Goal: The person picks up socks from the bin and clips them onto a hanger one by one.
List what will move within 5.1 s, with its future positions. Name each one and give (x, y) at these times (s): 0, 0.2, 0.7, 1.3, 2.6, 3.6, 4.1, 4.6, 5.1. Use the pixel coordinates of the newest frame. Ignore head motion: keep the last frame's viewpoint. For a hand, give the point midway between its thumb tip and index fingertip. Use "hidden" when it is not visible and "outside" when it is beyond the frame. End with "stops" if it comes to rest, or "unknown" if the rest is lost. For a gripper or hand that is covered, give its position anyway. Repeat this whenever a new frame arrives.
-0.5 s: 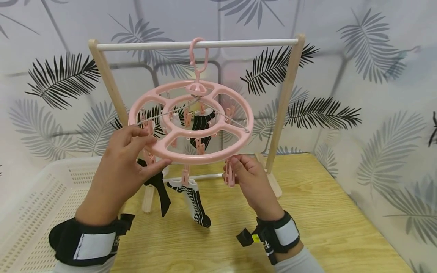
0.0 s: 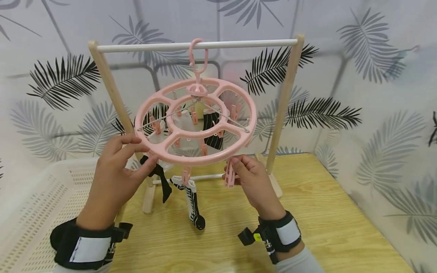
plain black sock: (59, 234) (59, 234) (59, 234) (59, 234) (85, 215) (144, 186) (193, 207) (221, 210) (225, 206)
left hand: (158, 154) (140, 152) (114, 168) (119, 192) (110, 190) (151, 172) (197, 191) (224, 193) (228, 186)

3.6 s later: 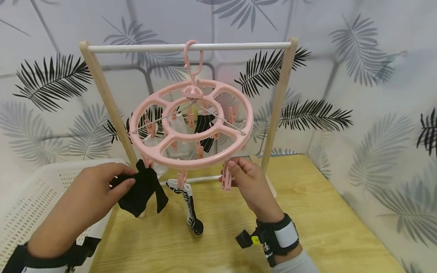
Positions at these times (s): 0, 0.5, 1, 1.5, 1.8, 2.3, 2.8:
plain black sock: hidden (189, 211) (216, 214) (221, 210) (218, 208) (218, 204) hidden
left hand: (144, 175) (192, 194) (219, 196) (223, 188) (221, 186) (217, 184) unknown

